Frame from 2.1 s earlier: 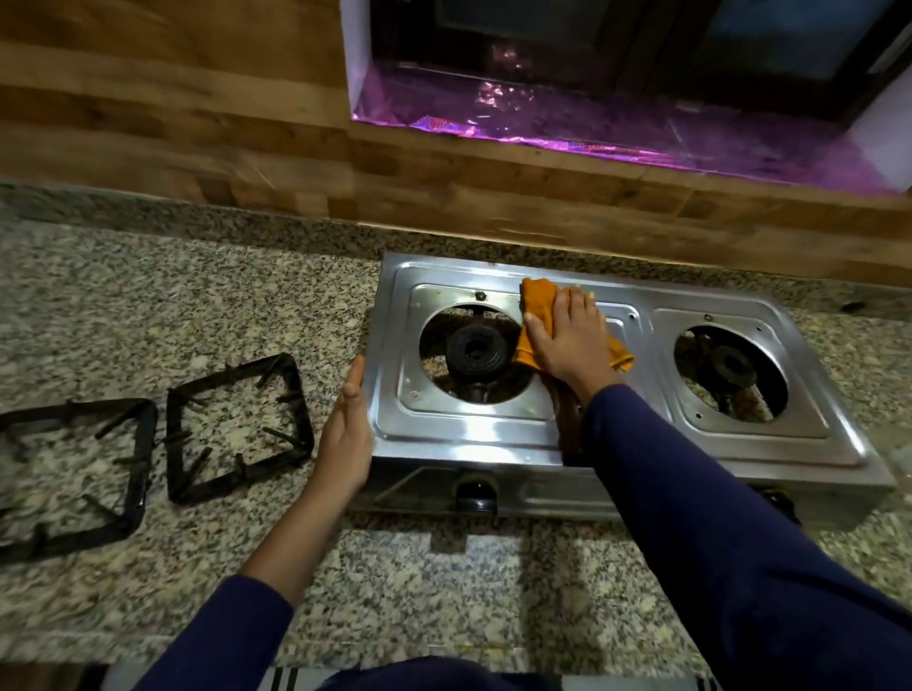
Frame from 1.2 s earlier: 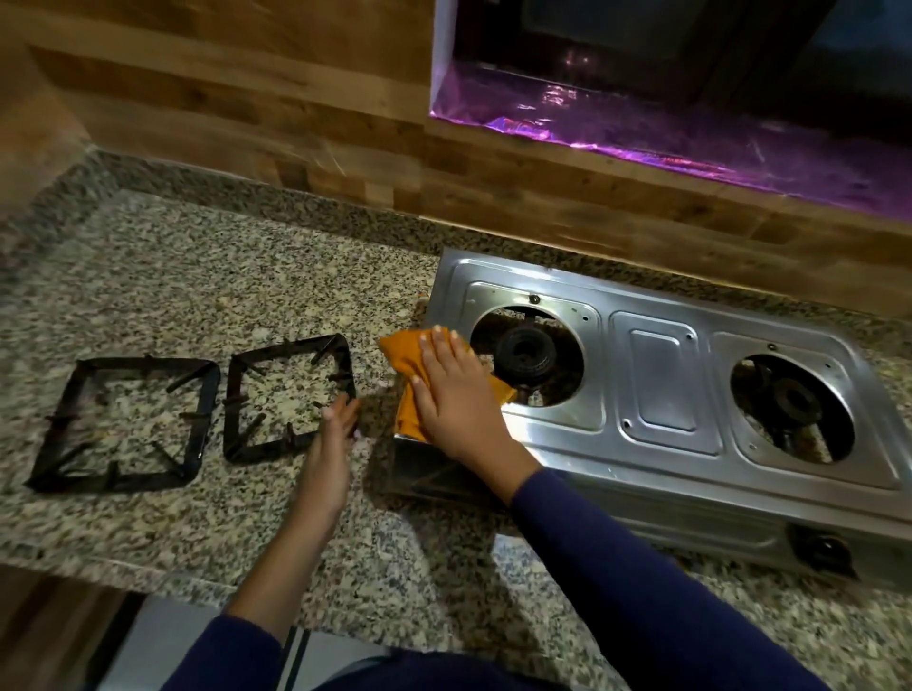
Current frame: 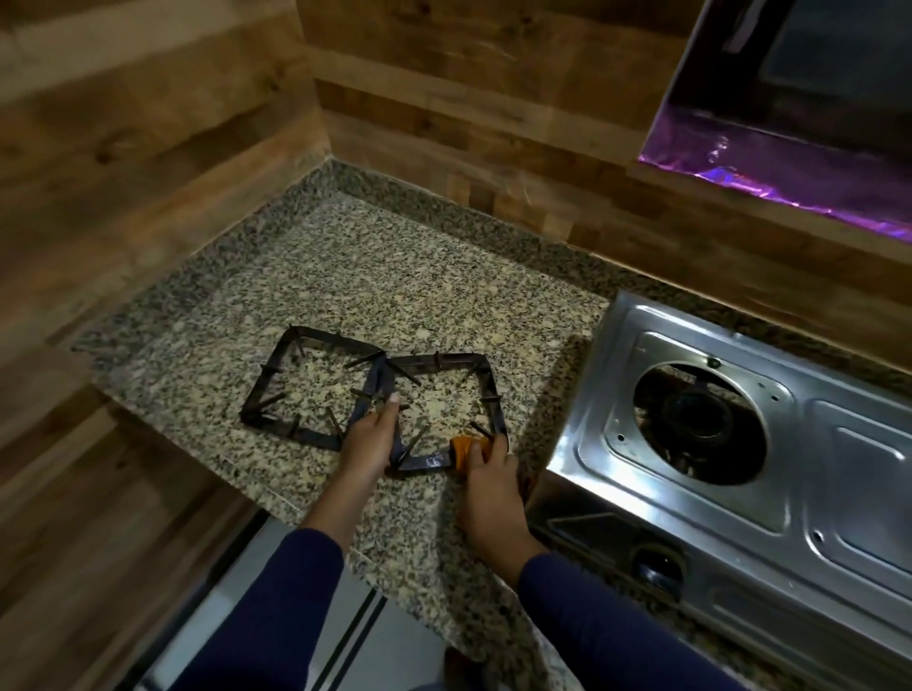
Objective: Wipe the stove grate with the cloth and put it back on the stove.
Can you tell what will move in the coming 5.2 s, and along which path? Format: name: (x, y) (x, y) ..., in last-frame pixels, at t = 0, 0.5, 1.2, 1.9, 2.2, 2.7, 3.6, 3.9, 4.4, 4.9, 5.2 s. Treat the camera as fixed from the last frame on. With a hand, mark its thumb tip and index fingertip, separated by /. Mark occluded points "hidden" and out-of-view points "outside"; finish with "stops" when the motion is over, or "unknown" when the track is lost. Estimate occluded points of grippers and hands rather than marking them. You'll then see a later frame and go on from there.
orange cloth: (465, 452) (427, 426) (466, 413) (563, 338) (511, 385) (574, 422) outside outside outside stops
black square stove grate: (442, 413) (458, 409) (412, 373) (463, 363) (424, 381) (521, 452) outside outside outside outside outside
left hand: (397, 392)/(398, 427) (400, 381)/(416, 407) (340, 346)/(361, 361) (372, 327)/(395, 353) (341, 348)/(368, 365) (451, 414)/(460, 424) outside outside outside outside outside
right hand: (488, 478)/(483, 431) (430, 449)/(425, 410) (487, 447)/(466, 410) (579, 307)/(572, 282) (512, 334)/(499, 326) (597, 365)/(583, 340) outside outside outside outside outside

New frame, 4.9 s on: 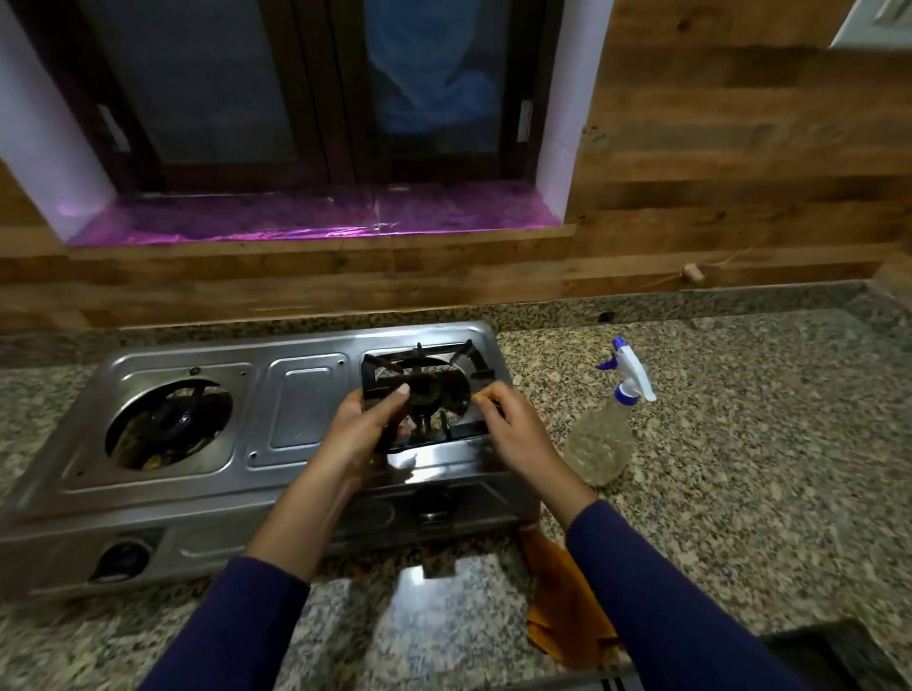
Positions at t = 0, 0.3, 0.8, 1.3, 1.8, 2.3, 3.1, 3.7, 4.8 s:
orange cloth: (567, 606) (567, 606) (567, 606) (567, 606) (567, 606) (567, 606) (198, 622) outside outside
left hand: (407, 391)/(396, 393) (408, 404)/(393, 401) (400, 396)/(386, 403) (395, 404)/(382, 412) (388, 416)/(382, 416) (424, 462)/(420, 437) (129, 584)/(141, 559) outside outside
right hand: (476, 398)/(472, 407) (465, 379)/(475, 399) (456, 379)/(469, 400) (448, 403)/(463, 408) (450, 409)/(462, 416) (559, 501)/(562, 489) (202, 620)/(199, 574) outside outside

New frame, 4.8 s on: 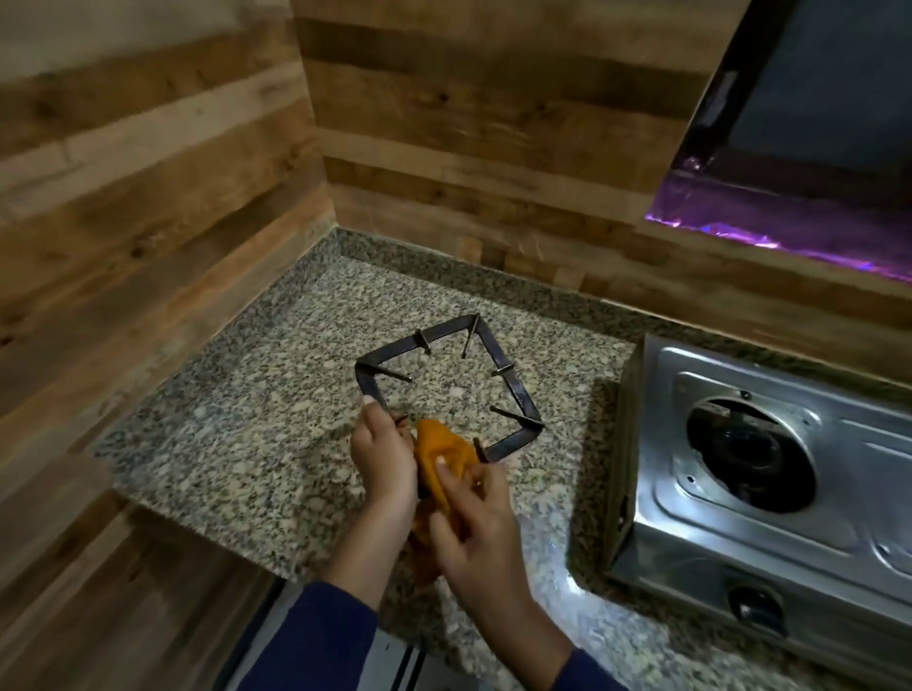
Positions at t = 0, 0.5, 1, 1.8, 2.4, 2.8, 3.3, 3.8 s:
orange cloth: (442, 470) (555, 358) (519, 403) (892, 511) outside outside stops
black square stove grate: (449, 395) (464, 401) (487, 416) (829, 535) (888, 596) (852, 595) (754, 467) (743, 441)
left hand: (365, 399)/(396, 427) (380, 363)/(404, 404) (434, 367)/(451, 419) (871, 480)/(795, 489) outside/(887, 577) (892, 555)/(851, 584) (776, 441)/(730, 415) (752, 408)/(736, 404)
right hand: (440, 509)/(430, 461) (575, 355)/(560, 337) (542, 375)/(530, 345) (875, 555)/(814, 501) outside outside (899, 553)/(890, 548) (865, 499)/(850, 496)

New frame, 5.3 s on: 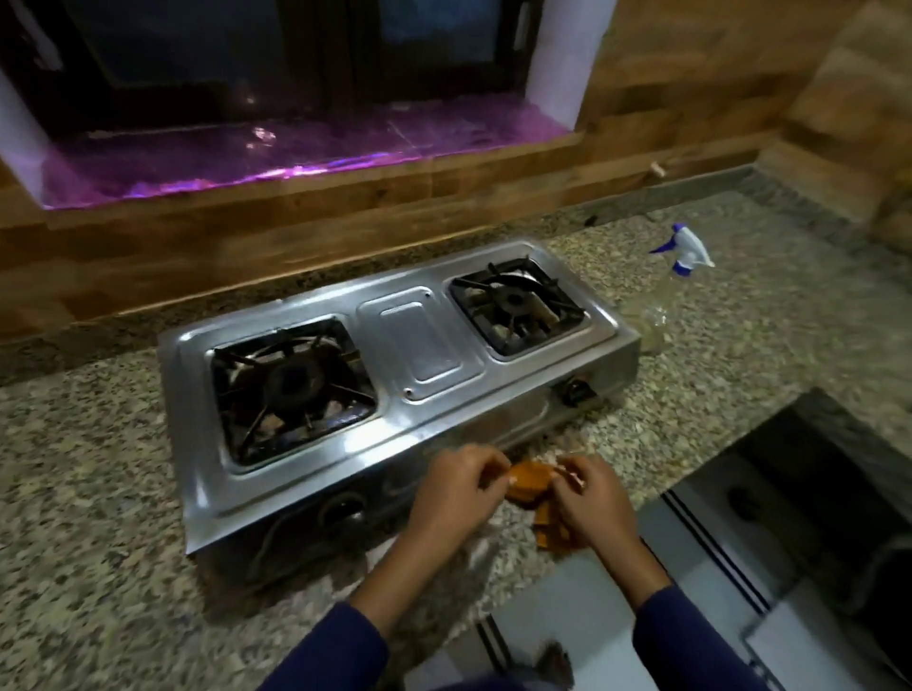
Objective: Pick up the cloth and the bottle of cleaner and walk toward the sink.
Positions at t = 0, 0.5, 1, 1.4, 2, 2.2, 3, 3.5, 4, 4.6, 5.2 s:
orange cloth: (542, 502) (618, 480) (752, 411) (775, 366) (763, 376) (757, 379) (783, 356) (769, 375) (796, 378) (739, 376) (674, 351)
left hand: (511, 477)/(510, 468) (604, 455)/(592, 458) (770, 406)/(765, 374) (798, 350)/(794, 344) (774, 342)/(777, 332) (795, 348)/(759, 338) (711, 327)/(744, 380) (768, 361)/(705, 308) (789, 373)/(765, 370) (759, 366)/(724, 356) (692, 349)/(671, 325)
right hand: (554, 476)/(557, 461) (632, 466)/(629, 460) (772, 410)/(769, 405) (797, 373)/(794, 340) (787, 348)/(781, 342) (788, 355)/(775, 342) (837, 330)/(812, 327) (826, 355)/(842, 333) (825, 379)/(811, 327) (775, 348)/(773, 336) (679, 282)/(680, 284)

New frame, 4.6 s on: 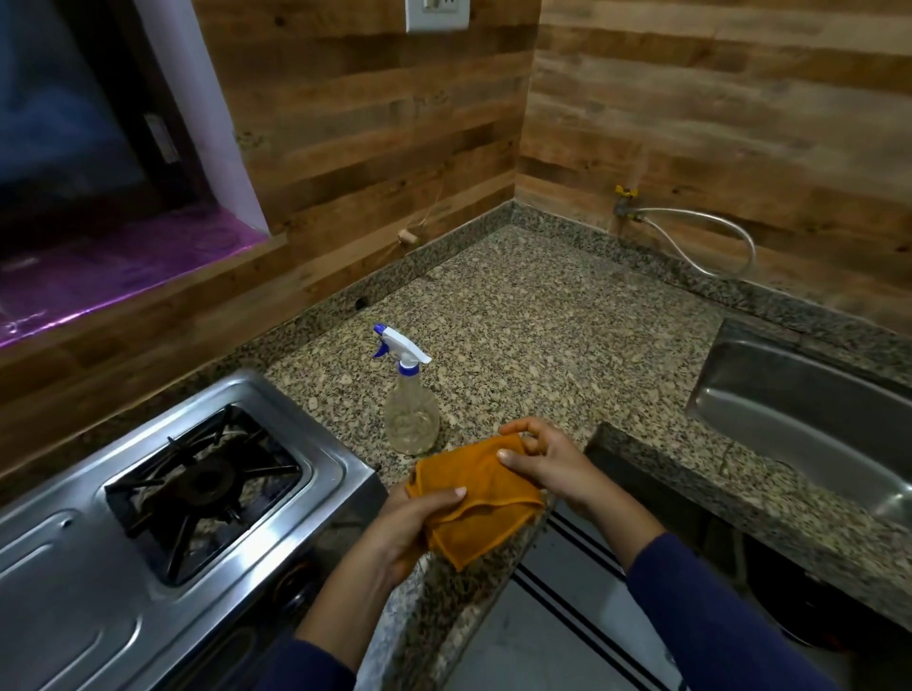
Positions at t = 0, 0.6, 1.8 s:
orange cloth: (475, 496) (407, 482) (819, 510)
clear spray bottle with white and blue nozzle: (410, 402) (419, 396) outside
left hand: (474, 494)/(460, 471) (419, 480)/(401, 449) (838, 574)/(837, 535)
right hand: (496, 455)/(499, 432) (410, 384)/(418, 381) outside

